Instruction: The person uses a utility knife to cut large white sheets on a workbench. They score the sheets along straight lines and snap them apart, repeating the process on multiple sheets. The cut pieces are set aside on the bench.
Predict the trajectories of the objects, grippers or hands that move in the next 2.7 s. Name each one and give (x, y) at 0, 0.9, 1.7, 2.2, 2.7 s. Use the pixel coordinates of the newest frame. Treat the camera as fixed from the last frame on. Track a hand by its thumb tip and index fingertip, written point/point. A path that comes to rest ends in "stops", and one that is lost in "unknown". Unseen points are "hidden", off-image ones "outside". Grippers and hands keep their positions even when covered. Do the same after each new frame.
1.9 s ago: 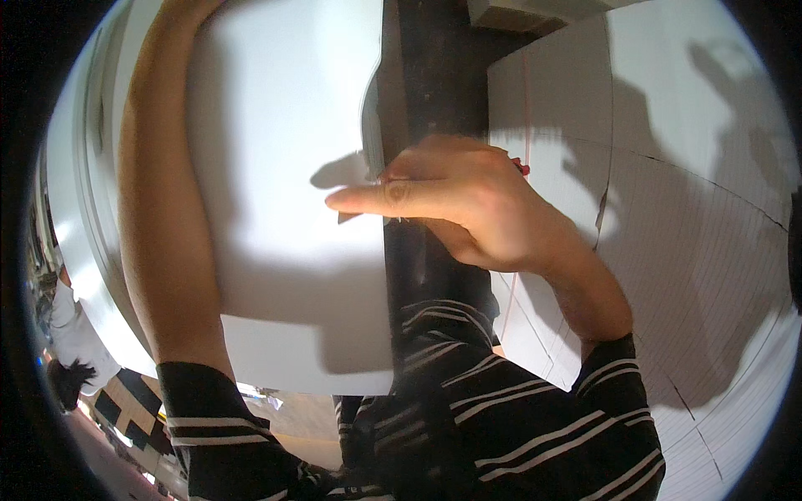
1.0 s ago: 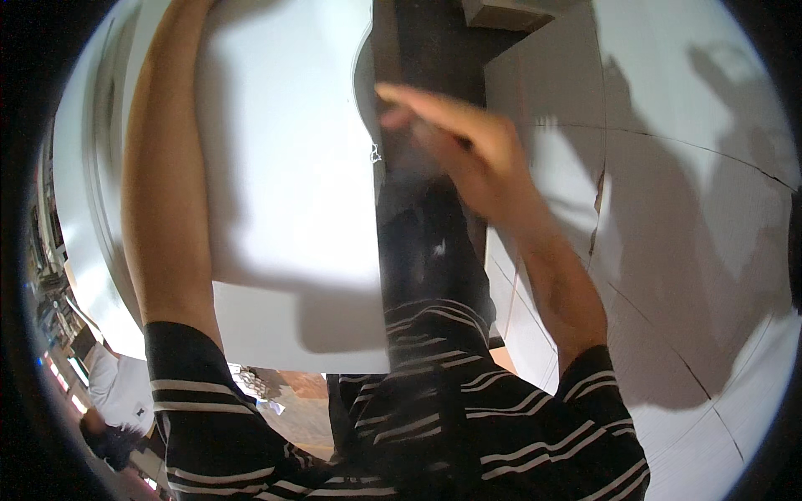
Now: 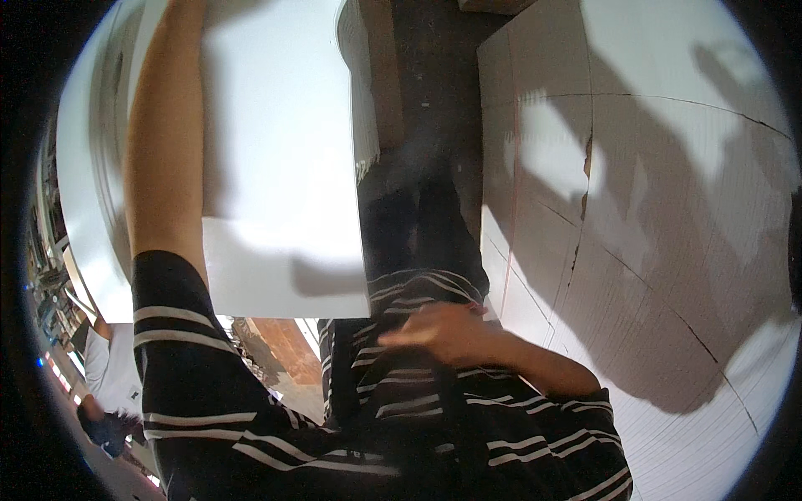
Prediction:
utility knife with red handle: (432, 326) (401, 97) (442, 45) (488, 209) (423, 195)
large white panel with curved notch: (278, 94) (247, 95) (205, 359) (126, 194) (303, 132)
left hand: outside (334, 276)/(329, 238) (215, 492)/outside unknown
right hand: (408, 341)/(378, 336) (367, 104)/(386, 115) (422, 46)/(413, 27) (456, 201)/(465, 195) (402, 184)/(402, 186)

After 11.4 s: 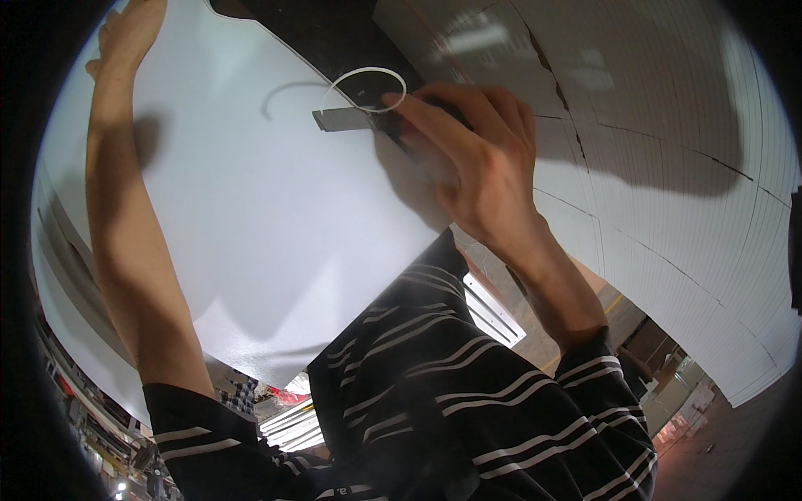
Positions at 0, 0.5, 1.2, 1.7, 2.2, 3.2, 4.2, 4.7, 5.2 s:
utility knife with red handle: (382, 121) (354, 97) (356, 109) (312, 92) (267, 54) (235, 43) (195, 33) (191, 19) (192, 24)
large white panel with curved notch: hidden hidden (228, 168) (221, 170) (218, 157) (212, 154) (199, 140) (194, 137) (192, 137)
right hand: (429, 132)/(398, 102) (392, 111)/(373, 84) (430, 128)/(364, 94) (371, 109)/(322, 79) (306, 66)/(276, 39) (264, 41)/(232, 27) (224, 33)/(205, 20) (207, 24)/(202, 10) (214, 23)/(201, 9)

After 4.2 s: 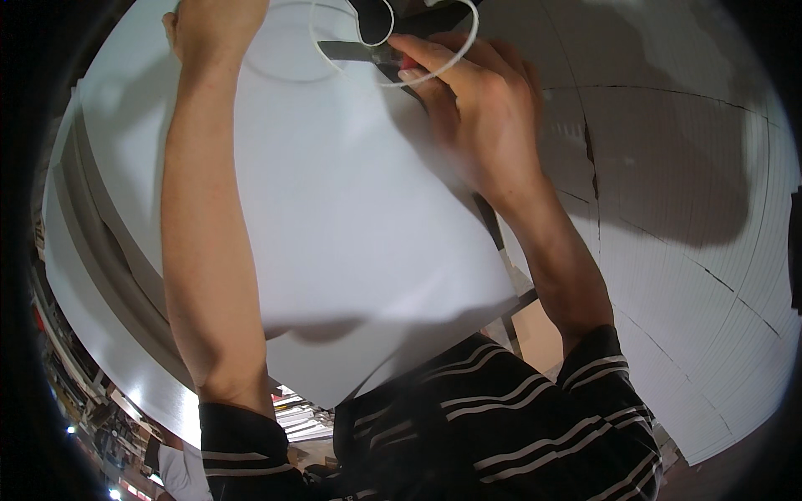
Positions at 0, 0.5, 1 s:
utility knife with red handle: (386, 55) (381, 35) (389, 45)
right hand: (415, 75)/(402, 50) (399, 53)/(394, 33) (414, 61)/(404, 37)

